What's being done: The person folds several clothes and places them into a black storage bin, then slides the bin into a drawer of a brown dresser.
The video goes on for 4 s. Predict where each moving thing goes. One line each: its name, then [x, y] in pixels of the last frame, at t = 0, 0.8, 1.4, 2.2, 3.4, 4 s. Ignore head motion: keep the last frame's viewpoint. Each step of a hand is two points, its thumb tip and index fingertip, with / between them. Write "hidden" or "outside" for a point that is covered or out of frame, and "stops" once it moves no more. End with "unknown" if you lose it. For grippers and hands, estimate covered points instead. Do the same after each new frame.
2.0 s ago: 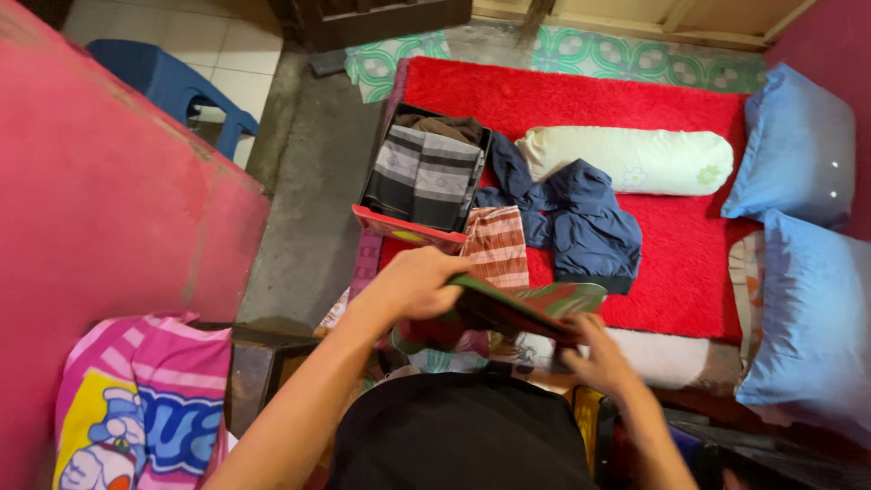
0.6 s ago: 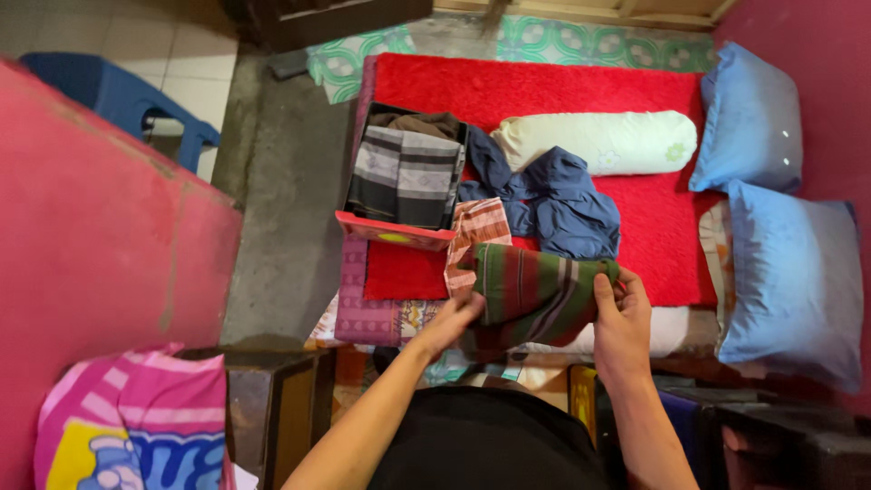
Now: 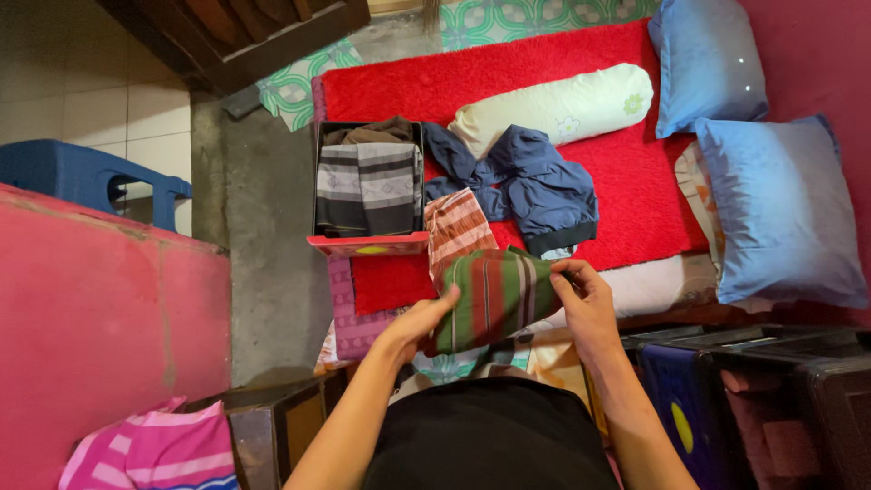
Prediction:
green and red striped cloth: [497, 297] [500, 284] [508, 300] [564, 258] outside outside
left hand: [453, 288]/[461, 303] [463, 306]/[471, 258] [459, 273]/[464, 262] [538, 256]/[538, 248] outside outside
right hand: [553, 276]/[552, 268] [551, 288]/[545, 267] [557, 294]/[558, 276] [589, 272]/[575, 251] outside outside

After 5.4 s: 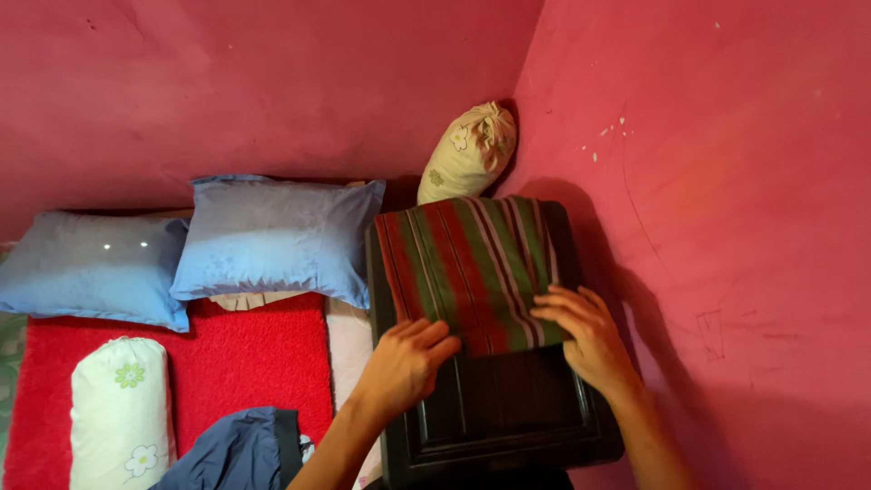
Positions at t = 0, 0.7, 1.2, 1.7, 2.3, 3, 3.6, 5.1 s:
green and red striped cloth: [470, 272] [498, 389] [495, 405] [480, 333] [488, 319] [466, 322] [461, 349] [479, 391]
left hand: [437, 363]/[450, 348] outside outside [422, 329]/[414, 325] [428, 379]/[411, 328] [403, 335]/[404, 285] [453, 359]/[426, 315] [458, 385]/[420, 343]
right hand: [579, 338]/[536, 313] outside outside [567, 314]/[577, 295] [569, 342]/[591, 314] [500, 299]/[516, 260] [471, 349]/[482, 304] [502, 356]/[518, 313]

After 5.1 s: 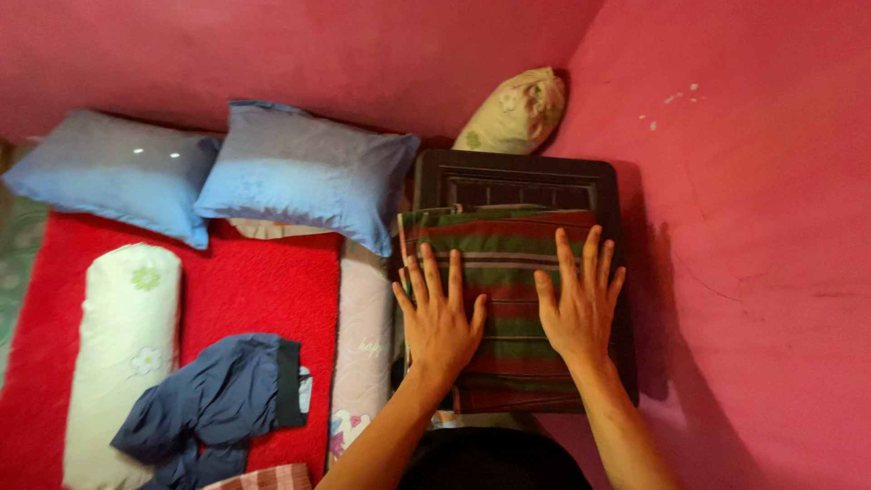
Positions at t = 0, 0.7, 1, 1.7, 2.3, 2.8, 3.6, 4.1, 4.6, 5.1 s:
green and red striped cloth: [504, 306] [510, 346] [495, 372] outside outside outside outside outside outside outside
left hand: [483, 297]/[451, 249] [474, 357]/[428, 325] [469, 400]/[416, 383] outside outside outside outside outside outside outside
right hand: [531, 276]/[554, 235] [523, 309]/[549, 266] [520, 325]/[532, 288] outside outside outside outside outside outside outside

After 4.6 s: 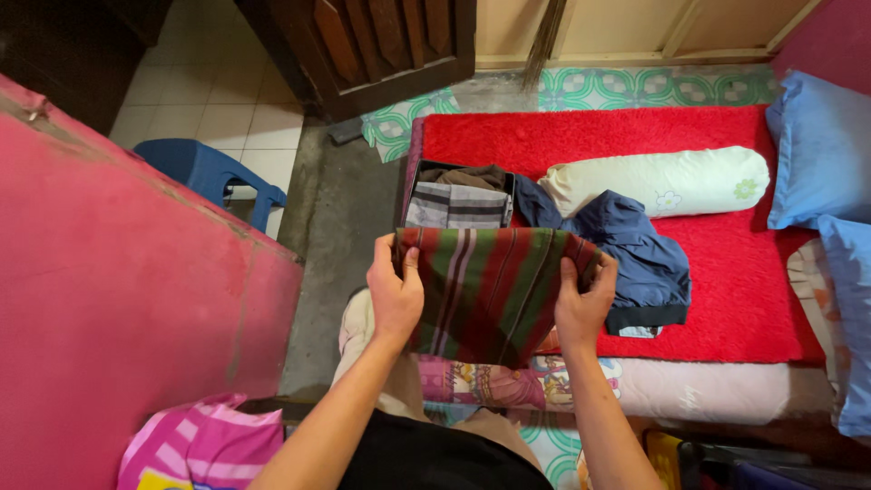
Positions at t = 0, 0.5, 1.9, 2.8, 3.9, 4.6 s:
green and red striped cloth: [487, 290] [469, 250] [436, 234] [431, 233] [421, 227] [422, 230]
left hand: [412, 247]/[405, 238] [413, 206]/[403, 195] [430, 217]/[418, 189] [428, 218]/[418, 191] [427, 235]/[416, 203] [365, 232]/[358, 221]
right hand: [567, 257]/[584, 252] [525, 222]/[537, 218] [452, 206]/[477, 183] [451, 209]/[474, 187] [425, 226]/[447, 203] [473, 259]/[483, 256]

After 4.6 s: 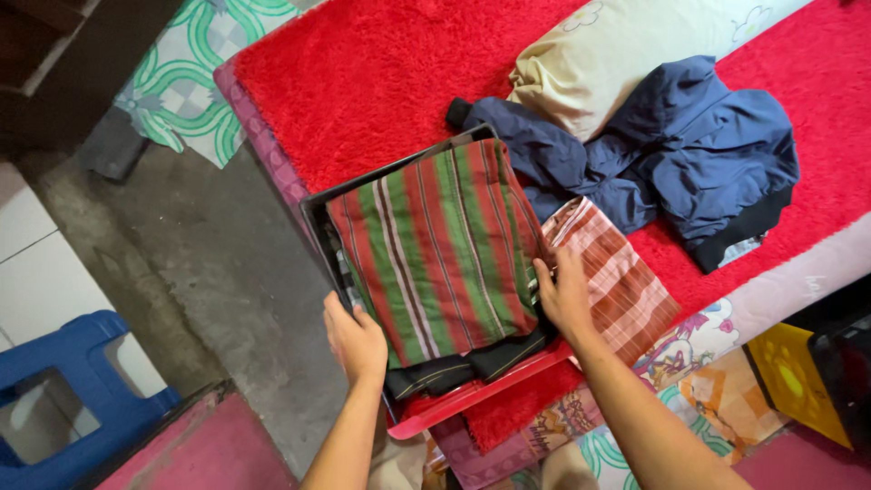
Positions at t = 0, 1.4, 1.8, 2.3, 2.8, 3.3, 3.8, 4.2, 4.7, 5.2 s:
green and red striped cloth: [435, 252] [437, 288] [440, 292] [433, 286] [434, 282] [439, 283] [498, 301] [650, 391] outside outside
black drawer bin with red front: [438, 276] [438, 276] [438, 276] [438, 276] [438, 276] [450, 316] [530, 346] [713, 459] outside outside
left hand: [358, 307]/[335, 293] [440, 278]/[398, 224] [443, 279]/[402, 226] [419, 291]/[383, 237] [391, 327]/[337, 305] [359, 335]/[342, 337] [404, 333]/[389, 340] [593, 353]/[576, 352] [777, 474]/[759, 456] outside
right hand: [537, 262]/[547, 247] [439, 212]/[454, 161] [439, 215]/[456, 173] [454, 222]/[473, 173] [474, 287]/[507, 240] [541, 280]/[552, 267] [609, 336]/[612, 340] [715, 469]/[711, 473] outside outside

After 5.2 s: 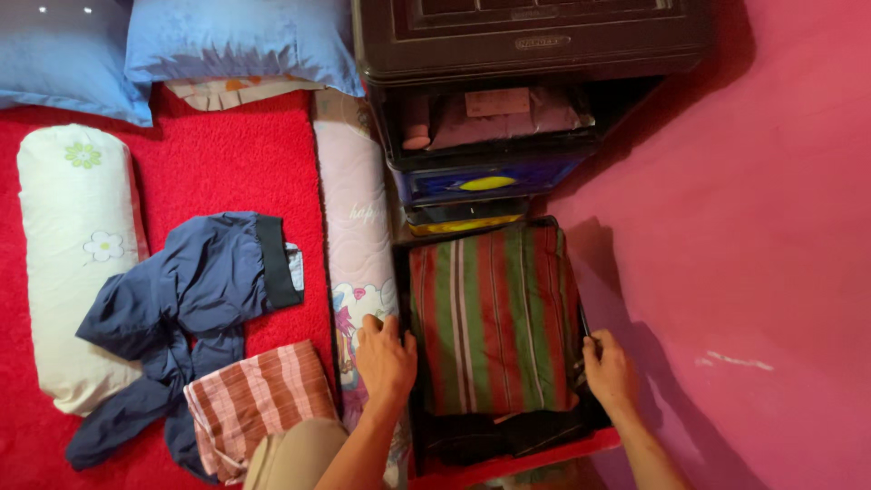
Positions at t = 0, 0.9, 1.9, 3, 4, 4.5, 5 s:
green and red striped cloth: [493, 321] [490, 266] [499, 260] [496, 260] [503, 260] stops
black drawer bin with red front: [497, 351] [492, 285] [500, 273] [498, 273] [507, 271] stops
left hand: [408, 331]/[395, 329] [422, 267]/[415, 266] [430, 254]/[423, 254] [432, 261]/[424, 259] [443, 263]/[437, 262] stops
right hand: [587, 338]/[592, 337] [567, 281]/[571, 283] [579, 280]/[581, 281] [575, 279]/[579, 284] [583, 275]/[583, 280] [588, 268]/[590, 273] [585, 274]/[586, 283]

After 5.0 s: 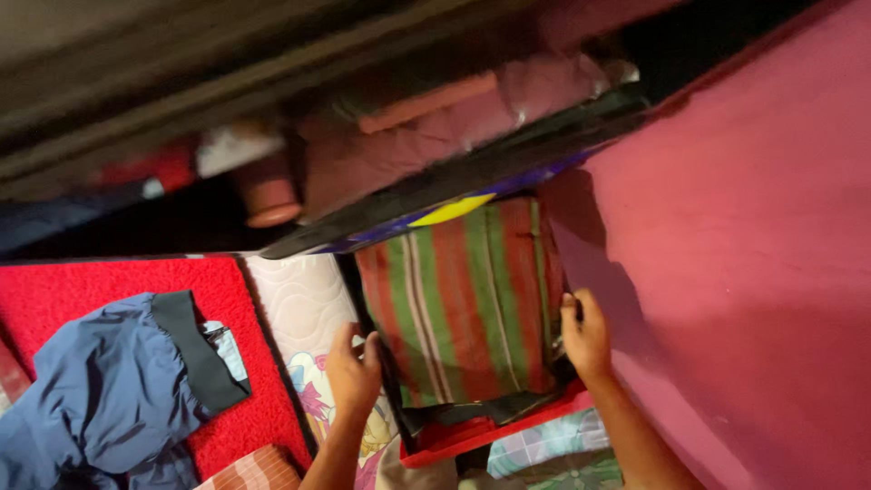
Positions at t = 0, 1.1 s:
right hand: [567, 298]/[571, 307] [558, 266]/[571, 230]

